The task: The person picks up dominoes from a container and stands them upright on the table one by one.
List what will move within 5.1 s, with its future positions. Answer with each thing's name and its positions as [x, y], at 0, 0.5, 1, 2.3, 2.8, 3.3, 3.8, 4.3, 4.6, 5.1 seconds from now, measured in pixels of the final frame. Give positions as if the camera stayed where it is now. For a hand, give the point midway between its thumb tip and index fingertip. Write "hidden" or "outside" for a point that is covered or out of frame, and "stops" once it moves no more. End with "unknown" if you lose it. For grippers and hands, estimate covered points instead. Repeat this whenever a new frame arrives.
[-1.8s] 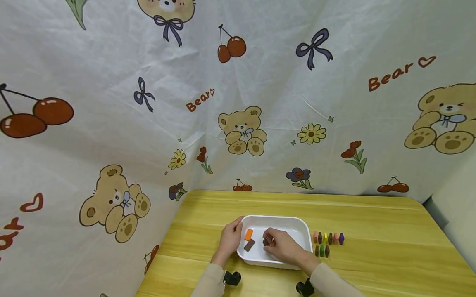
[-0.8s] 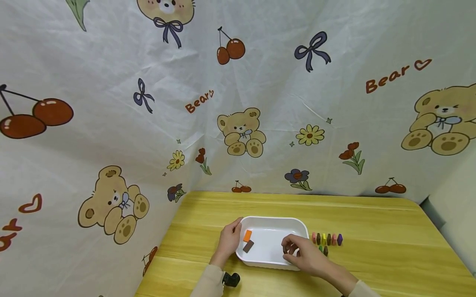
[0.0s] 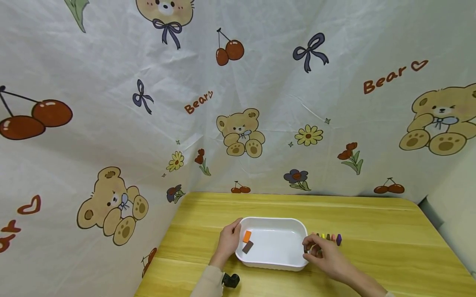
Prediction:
dark brown domino: [306, 248] [320, 249] [330, 248] [330, 252] stops
right hand: [306, 253] [320, 254] [332, 251] [332, 255] [333, 255] [325, 250] [303, 248] [281, 250] [271, 248] [263, 244]

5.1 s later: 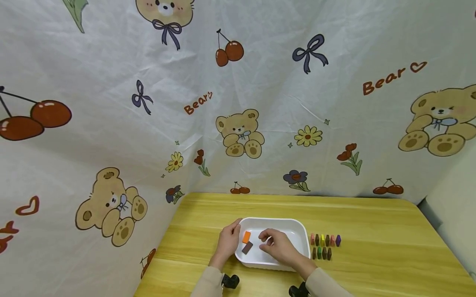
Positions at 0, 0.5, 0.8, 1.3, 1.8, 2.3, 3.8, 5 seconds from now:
dark brown domino: [248, 247] [248, 247] [248, 247] [248, 248] [247, 248] [250, 248] [260, 242] [286, 248]
right hand: [263, 245] [255, 245] [251, 247] [250, 250] [250, 252] [252, 253] [260, 247] [288, 251]

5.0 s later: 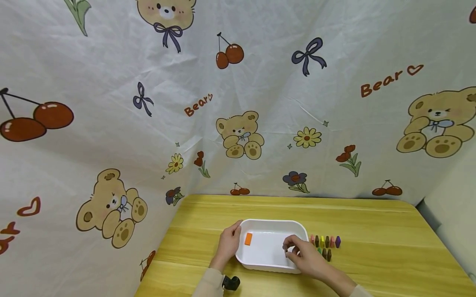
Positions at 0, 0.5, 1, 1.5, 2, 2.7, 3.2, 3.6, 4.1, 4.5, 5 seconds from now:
dark brown domino: [286, 249] [296, 251] [308, 253] [317, 253] [332, 253] stops
right hand: [288, 252] [298, 253] [311, 253] [319, 255] [334, 256] [339, 257] [338, 257] [339, 257] [334, 251] [320, 250] [296, 249]

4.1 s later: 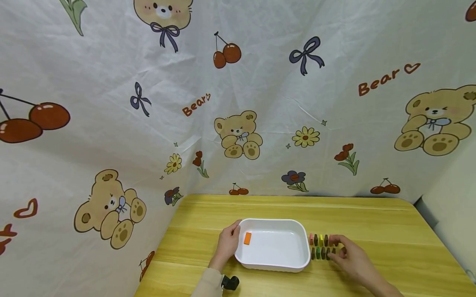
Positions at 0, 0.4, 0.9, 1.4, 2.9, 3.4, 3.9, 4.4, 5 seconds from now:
right hand: [332, 250] [319, 249] [295, 248] [280, 247] [252, 240] [251, 243] [253, 245] stops

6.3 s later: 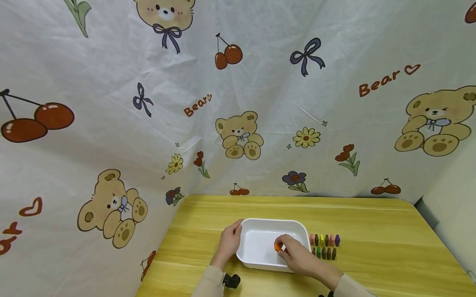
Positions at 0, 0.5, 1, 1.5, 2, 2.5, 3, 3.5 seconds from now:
orange domino: [277, 247] [289, 247] [297, 247] [310, 248] [324, 252] [340, 253] stops
right hand: [280, 252] [291, 254] [300, 252] [312, 253] [327, 255] [343, 255] stops

